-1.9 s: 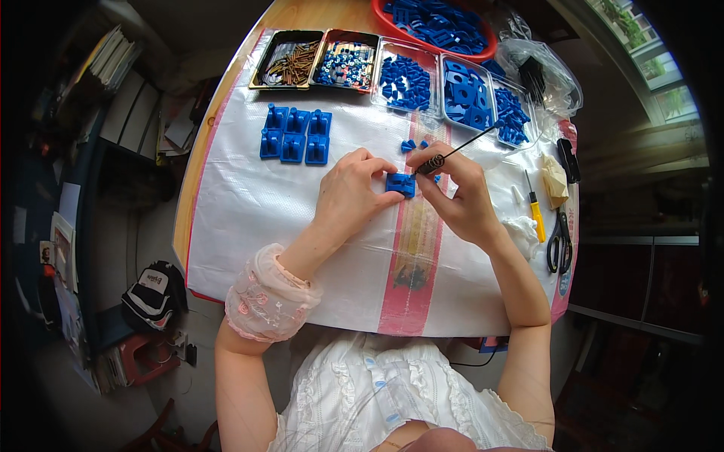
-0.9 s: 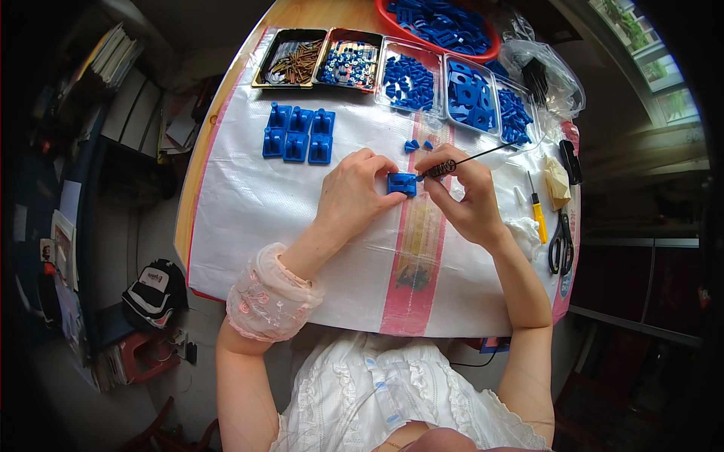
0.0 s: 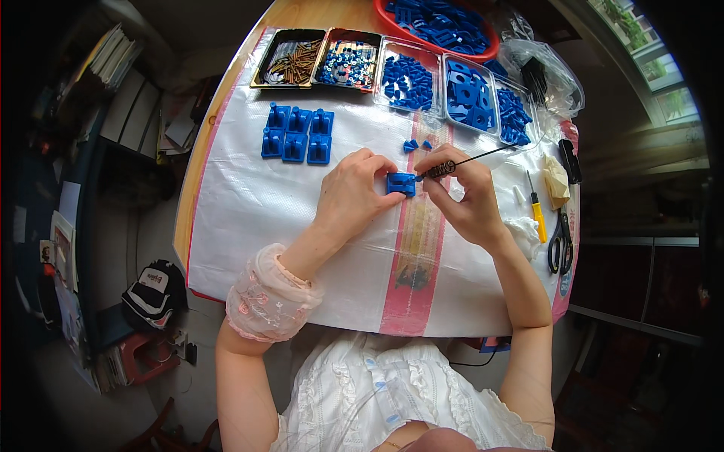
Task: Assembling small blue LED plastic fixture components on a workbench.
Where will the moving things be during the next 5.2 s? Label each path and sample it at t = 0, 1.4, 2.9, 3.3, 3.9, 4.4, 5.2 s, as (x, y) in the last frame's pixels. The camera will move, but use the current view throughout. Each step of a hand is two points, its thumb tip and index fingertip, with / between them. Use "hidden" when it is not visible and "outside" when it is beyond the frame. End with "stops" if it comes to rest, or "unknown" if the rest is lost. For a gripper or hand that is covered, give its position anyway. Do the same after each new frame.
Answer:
black coiled wire antenna with blue tips: (450, 166) (444, 161) (436, 160) stops

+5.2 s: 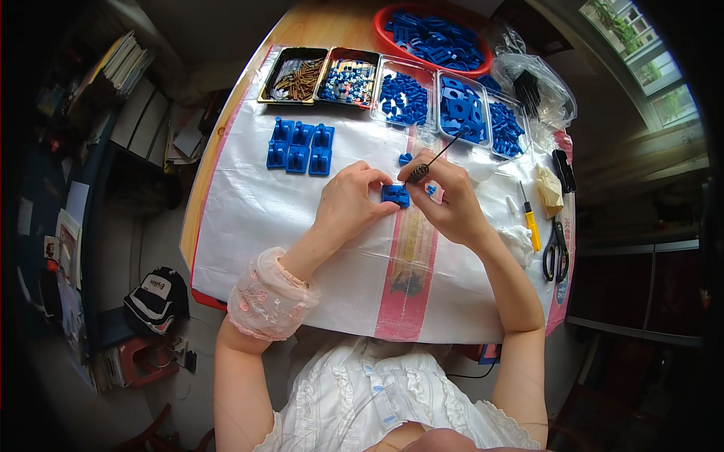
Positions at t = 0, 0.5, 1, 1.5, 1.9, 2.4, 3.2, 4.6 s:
black coiled wire antenna with blue tips: (424, 169) (425, 169) (430, 168) (431, 168) (431, 168) (428, 165) (434, 168) (440, 167)

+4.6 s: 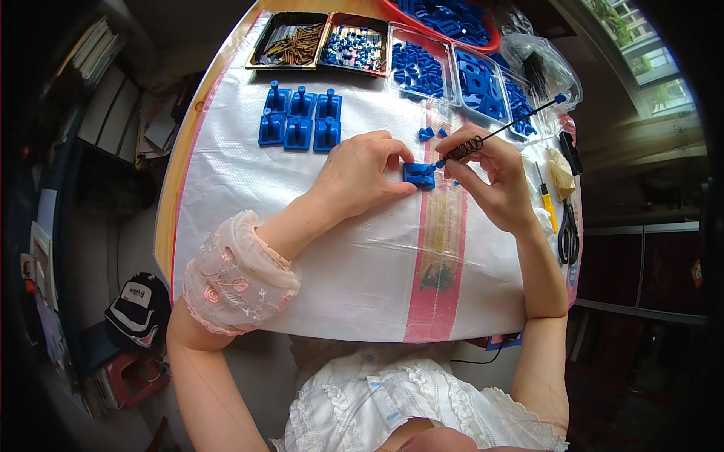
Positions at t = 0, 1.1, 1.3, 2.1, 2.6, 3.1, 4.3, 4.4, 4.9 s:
black coiled wire antenna with blue tips: (476, 144) (479, 145) (481, 145) (480, 145) (481, 146) (492, 154) stops
right hand: (449, 164)/(443, 153) (449, 169)/(443, 149) (450, 168)/(443, 149) (450, 170)/(444, 152) (450, 170)/(444, 153) (455, 175)/(449, 158) stops

